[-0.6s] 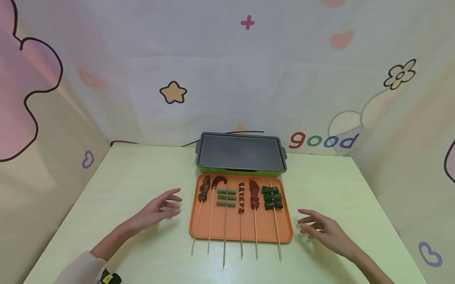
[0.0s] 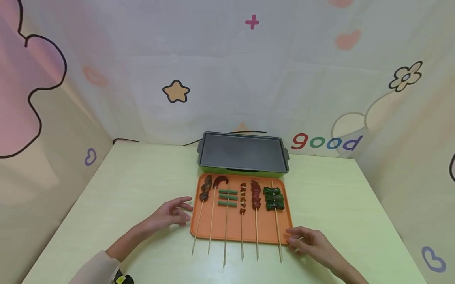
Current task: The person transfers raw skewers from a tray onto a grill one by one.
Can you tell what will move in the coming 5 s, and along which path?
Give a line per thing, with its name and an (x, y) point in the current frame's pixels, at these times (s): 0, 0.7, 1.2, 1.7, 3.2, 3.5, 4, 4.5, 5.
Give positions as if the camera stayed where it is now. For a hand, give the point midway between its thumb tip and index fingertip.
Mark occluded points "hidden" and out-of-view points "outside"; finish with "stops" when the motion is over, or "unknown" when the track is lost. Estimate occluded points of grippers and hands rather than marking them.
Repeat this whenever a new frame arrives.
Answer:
green pepper skewer: (274, 202) (274, 202) (274, 202) (275, 202) (306, 175) (297, 158) (280, 150) (276, 154) (276, 154)
right hand: (285, 230) (280, 245) (279, 244) (280, 243) (299, 212) (294, 199) (282, 186) (280, 187) (281, 189)

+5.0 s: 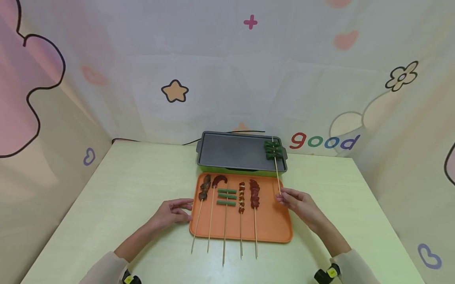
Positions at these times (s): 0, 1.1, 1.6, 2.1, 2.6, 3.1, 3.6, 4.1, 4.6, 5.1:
red meat skewer: (255, 200) (255, 200) (255, 200) (253, 200) (255, 201) (256, 192) (261, 170) (262, 152) stops
right hand: (279, 188) (268, 239) (259, 243) (258, 241) (262, 242) (264, 241) (264, 212) (264, 191) (262, 185) (262, 185)

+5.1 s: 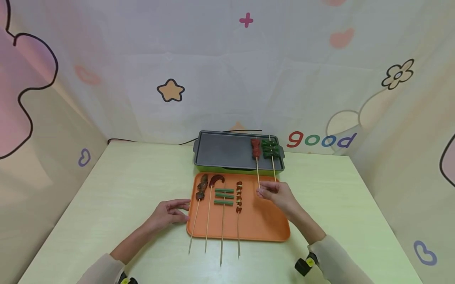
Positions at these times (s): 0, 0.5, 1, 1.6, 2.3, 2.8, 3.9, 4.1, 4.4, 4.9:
thin red and yellow meat skewer: (239, 202) (239, 202) (239, 202) (239, 202) (239, 202) (240, 202) (244, 184) (246, 172) (248, 157) (244, 150)
right hand: (259, 184) (262, 188) (264, 210) (248, 238) (239, 240) (242, 238) (247, 227) (249, 214) (251, 198) (249, 182)

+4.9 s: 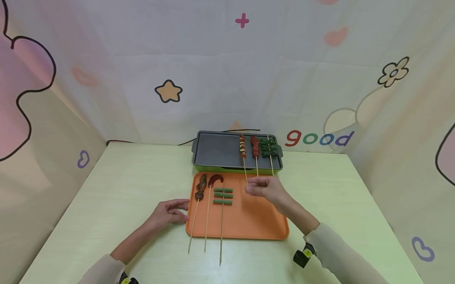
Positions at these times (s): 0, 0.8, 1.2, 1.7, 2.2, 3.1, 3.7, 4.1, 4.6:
left hand: (194, 204) (194, 204) (194, 204) (195, 204) (195, 203) (194, 229) (200, 230) (200, 231) (196, 231)
right hand: (248, 182) (247, 181) (251, 189) (273, 215) (283, 206) stops

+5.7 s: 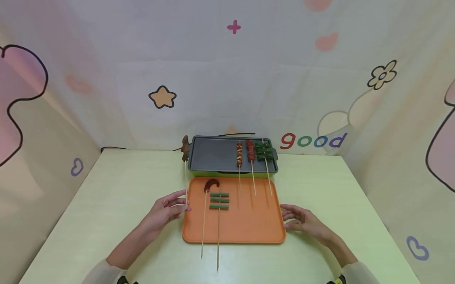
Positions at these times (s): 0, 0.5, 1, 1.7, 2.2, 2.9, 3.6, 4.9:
brown meat skewer: (186, 154) (198, 152) stops
curved dark red sausage skewer: (207, 186) (207, 186) (207, 186) (207, 186) (207, 186) (207, 186) (213, 182) (213, 145)
left hand: (193, 194) (201, 184) (200, 184) (201, 227) (209, 243) (209, 239) (209, 243) (219, 181)

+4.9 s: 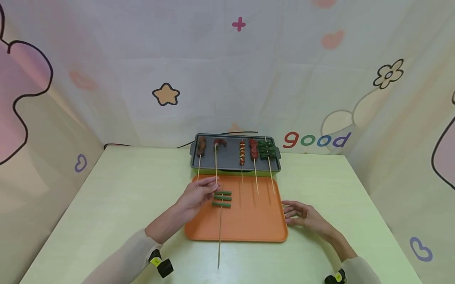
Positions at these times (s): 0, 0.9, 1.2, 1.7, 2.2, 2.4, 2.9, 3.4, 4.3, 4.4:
green bean skewer: (222, 205) (222, 205) (222, 205) (222, 205) (222, 205) (221, 205) (221, 198) (223, 186) (227, 159) (225, 159)
left hand: (221, 179) (216, 186) (217, 199) (215, 238) (222, 246) (223, 245) (221, 244) (222, 233) (230, 196) (230, 194)

